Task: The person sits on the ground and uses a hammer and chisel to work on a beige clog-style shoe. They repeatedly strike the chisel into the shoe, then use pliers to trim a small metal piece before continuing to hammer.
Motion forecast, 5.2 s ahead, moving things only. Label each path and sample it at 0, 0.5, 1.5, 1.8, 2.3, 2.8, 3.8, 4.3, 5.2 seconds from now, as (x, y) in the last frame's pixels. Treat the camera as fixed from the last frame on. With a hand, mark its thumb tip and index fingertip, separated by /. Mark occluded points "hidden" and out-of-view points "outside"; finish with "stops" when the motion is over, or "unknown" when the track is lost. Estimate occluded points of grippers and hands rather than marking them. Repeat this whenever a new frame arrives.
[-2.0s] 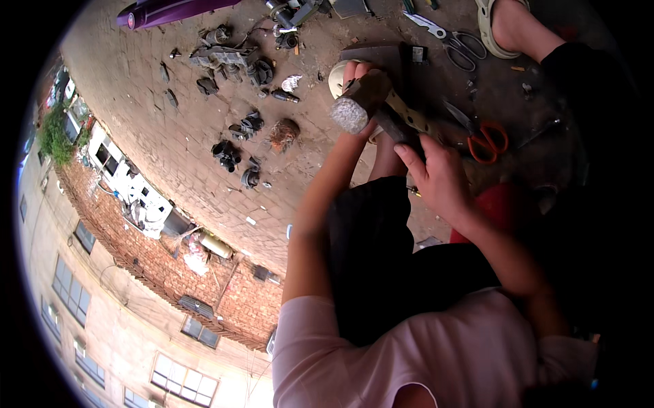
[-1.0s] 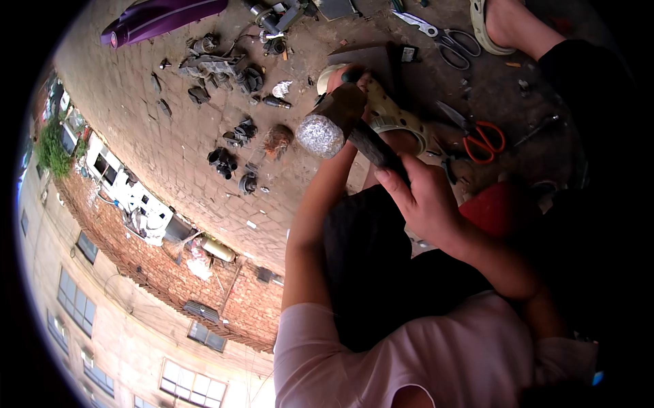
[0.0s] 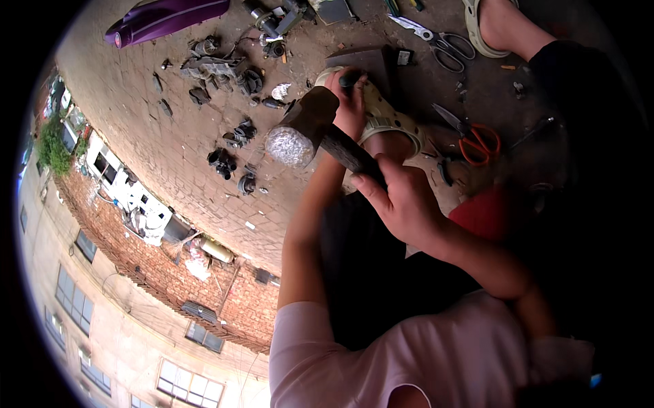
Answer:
short-handled sledgehammer: (325, 136) (355, 108) (425, 83) (421, 82) (427, 145) (420, 294) stops
green-handled screwdriver: (348, 80) hidden hidden (342, 55) (390, 351) (404, 384) (390, 382) stops
small metal and copper part: hidden hidden hidden hidden (401, 362) (409, 398) (406, 399) (406, 396) (410, 386)
left hand: (364, 80)/(357, 72) (354, 94)/(350, 85) (363, 77)/(352, 67) (347, 64)/(332, 56) (413, 345)/(385, 364) (415, 389)/(397, 400) (402, 390)/(392, 394) (404, 388)/(395, 392) (388, 387)/(386, 385)
right hand: (353, 183)/(376, 181) (380, 146)/(387, 146) (435, 121)/(448, 120) (430, 115)/(445, 110) (418, 377)/(405, 365) (418, 398)/(410, 403) (412, 402)/(404, 403) (413, 397)/(405, 403) (413, 393)/(407, 383)

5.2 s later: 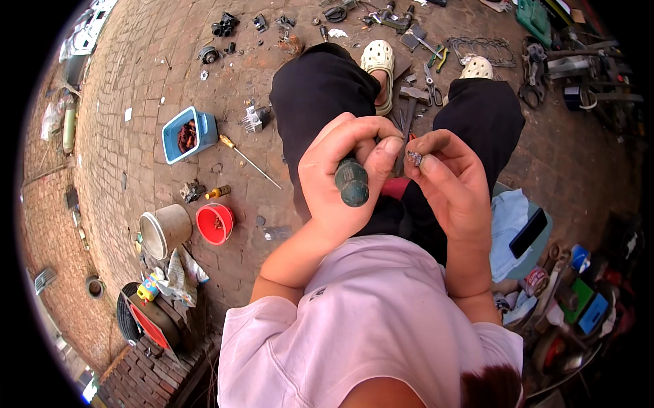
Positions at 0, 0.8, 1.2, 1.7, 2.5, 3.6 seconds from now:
green-handled screwdriver: (350, 181) (366, 179) (356, 172) (366, 165) (387, 204) (369, 169)
small metal and copper part: (415, 158) (419, 151) (410, 152) (420, 150) (424, 154) (424, 168)
left hand: (388, 138)/(385, 133) (405, 155)/(407, 137) (397, 156)/(399, 147) (406, 151)/(407, 141) (418, 166)/(413, 143) (423, 180)/(410, 173)
right hand: (428, 161)/(415, 146) (430, 158)/(431, 144) (421, 158)/(423, 152) (430, 157)/(432, 147) (431, 158)/(433, 149) (430, 168)/(431, 168)

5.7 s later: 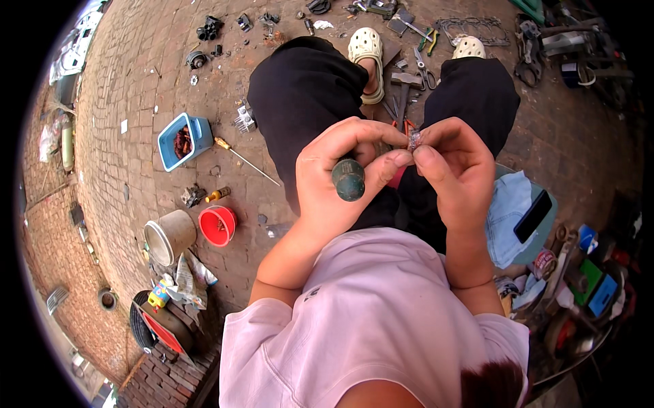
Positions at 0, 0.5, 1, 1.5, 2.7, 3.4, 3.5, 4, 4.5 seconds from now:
green-handled screwdriver: (347, 177) (307, 160) (265, 95) (287, 2) outside (363, 18) (363, 18) (369, 26) (377, 39)
left hand: (400, 157)/(398, 141) (370, 129)/(367, 117) (319, 67)/(337, 69) outside outside/(376, 1) (382, 25)/(377, 25) (382, 25)/(378, 25) (381, 32)/(382, 27) (381, 47)/(382, 41)
right hand: (418, 152)/(421, 139) (476, 119)/(469, 113) (409, 102)/(410, 102) (379, 133)/(378, 131) (384, 63)/(387, 60) (379, 62)/(382, 60) (379, 62)/(382, 60) (379, 62)/(382, 59) (384, 64)/(387, 61)

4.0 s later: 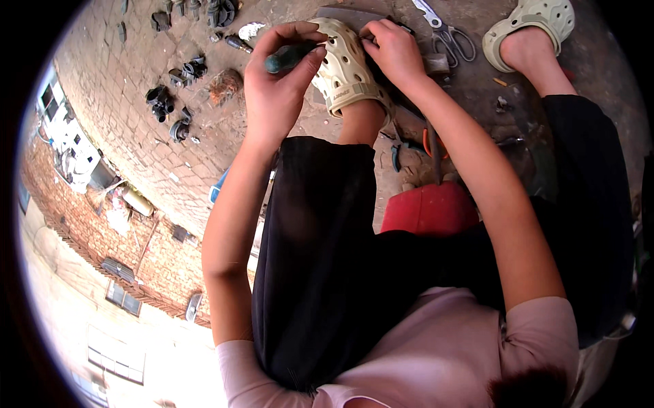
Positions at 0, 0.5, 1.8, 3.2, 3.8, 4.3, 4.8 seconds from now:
short-handled sledgehammer: (435, 73) (435, 73) (426, 78) (425, 56) (425, 58) (426, 58) (362, 118)
green-handled screwdriver: (290, 57) (331, 28) (342, 49) (340, 46) (344, 55) (354, 59) (353, 50)
left hand: (320, 49)/(315, 31) (348, 36)/(343, 24) (356, 50)/(341, 42) (359, 47)/(341, 39) (360, 53)/(344, 46) (365, 53)/(357, 44) (366, 50)/(358, 37)
right hand: (364, 41)/(366, 32) (372, 42)/(376, 33) (416, 82)/(417, 102) (415, 67)/(428, 74) (415, 67)/(427, 74) (421, 68)/(428, 80) (367, 133)/(384, 120)

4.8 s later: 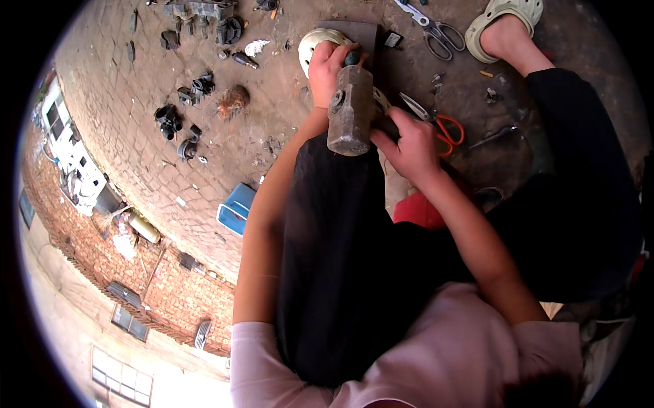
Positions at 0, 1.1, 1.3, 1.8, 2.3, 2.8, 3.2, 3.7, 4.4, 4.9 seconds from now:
short-handled sledgehammer: (366, 115) (362, 95) (346, 123) (354, 115) (355, 113) (357, 111) stops
right hand: (371, 127)/(385, 115) (356, 114)/(374, 102) (345, 137)/(361, 118) (353, 132)/(361, 111) (356, 130)/(365, 106) (357, 130)/(365, 103) (361, 121)/(377, 108) (354, 127)/(364, 105) (355, 126)/(364, 100) (357, 125)/(365, 99)

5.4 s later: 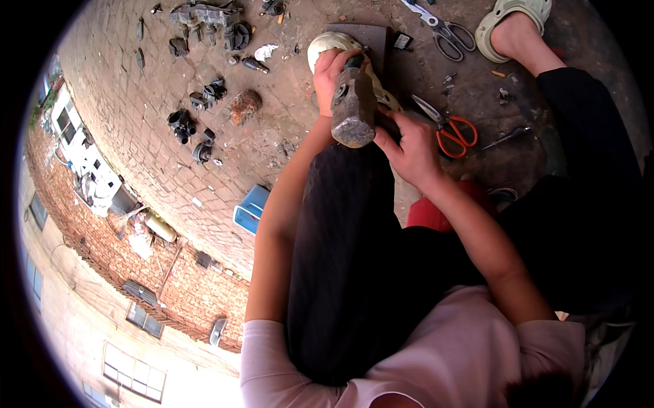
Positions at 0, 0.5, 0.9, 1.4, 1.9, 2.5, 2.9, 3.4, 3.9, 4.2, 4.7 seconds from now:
short-handled sledgehammer: (368, 112) (371, 104) (364, 111) (367, 110) (361, 105) (373, 105) (369, 107) (370, 105) (372, 102) (392, 85) (436, 71)
green-handled screwdriver: (355, 62) (359, 60) (354, 61) (355, 60) (359, 54) (352, 59) (352, 60) (352, 60) (352, 58) (357, 56) (326, 51)
left hand: (367, 63)/(359, 52) (368, 64)/(362, 50) (366, 62)/(358, 51) (365, 63)/(359, 52) (368, 61)/(361, 48) (363, 63)/(357, 50) (365, 63)/(357, 53) (363, 64)/(358, 50) (362, 62)/(355, 49) (366, 60)/(360, 50) (343, 50)/(335, 46)
right hand: (367, 131)/(376, 103) (375, 123)/(394, 114) (367, 129)/(378, 109) (365, 130)/(378, 104) (366, 118)/(384, 107) (371, 124)/(380, 105) (367, 126)/(377, 104) (368, 124)/(379, 104) (371, 120)/(384, 116) (393, 98)/(405, 110) (438, 82)/(455, 76)

